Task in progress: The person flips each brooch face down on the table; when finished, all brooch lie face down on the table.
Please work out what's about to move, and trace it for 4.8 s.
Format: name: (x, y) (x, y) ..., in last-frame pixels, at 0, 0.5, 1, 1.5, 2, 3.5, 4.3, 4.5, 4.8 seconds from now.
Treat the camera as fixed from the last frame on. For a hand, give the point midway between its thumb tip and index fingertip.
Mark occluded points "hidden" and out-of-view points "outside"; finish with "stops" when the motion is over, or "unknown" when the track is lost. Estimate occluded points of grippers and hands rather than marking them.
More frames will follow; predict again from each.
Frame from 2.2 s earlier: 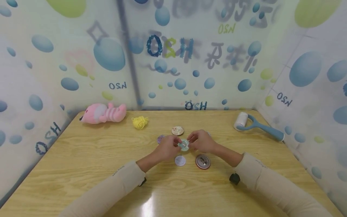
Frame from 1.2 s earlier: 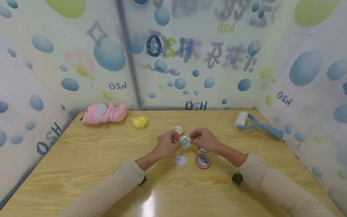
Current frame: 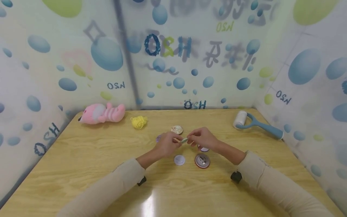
left hand: (180, 143) (179, 141) (177, 140) (177, 144) (178, 145) (170, 143) (152, 150) stops
right hand: (185, 138) (184, 139) (182, 141) (182, 144) (182, 144) (181, 143) (166, 147) (163, 147) (162, 147)

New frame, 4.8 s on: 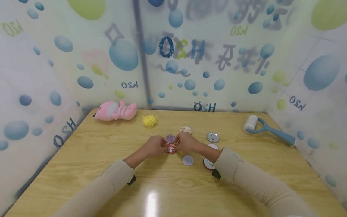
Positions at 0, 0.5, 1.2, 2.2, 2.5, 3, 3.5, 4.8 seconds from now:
red patterned brooch with white back: (171, 148) (171, 149) (172, 149) (171, 143) (171, 141) (171, 142) (172, 143) (172, 148)
left hand: (164, 149) (165, 150) (164, 149) (164, 143) (165, 141) (164, 144) (165, 146) (166, 149)

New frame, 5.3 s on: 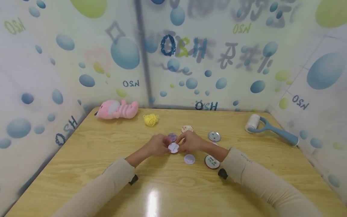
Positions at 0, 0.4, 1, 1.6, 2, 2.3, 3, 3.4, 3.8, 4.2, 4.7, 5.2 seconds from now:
left hand: (168, 149) (167, 150) (167, 150) (164, 140) (164, 140) (165, 139) (166, 136) (167, 134) (168, 135) (168, 135) (169, 136) (168, 138)
right hand: (175, 148) (174, 149) (174, 149) (174, 139) (173, 139) (173, 137) (172, 135) (173, 134) (174, 134) (175, 134) (176, 134) (174, 137)

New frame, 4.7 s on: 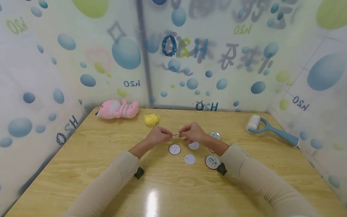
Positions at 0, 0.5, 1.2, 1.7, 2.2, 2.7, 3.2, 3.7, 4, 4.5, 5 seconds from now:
left hand: (169, 136) (169, 138) (169, 139) (169, 140) (169, 136) (177, 130) (180, 130) (181, 130) (181, 128) (182, 127) (182, 125)
right hand: (176, 134) (175, 137) (175, 139) (175, 139) (182, 134) (190, 129) (190, 129) (188, 129) (189, 127) (191, 125) (191, 125)

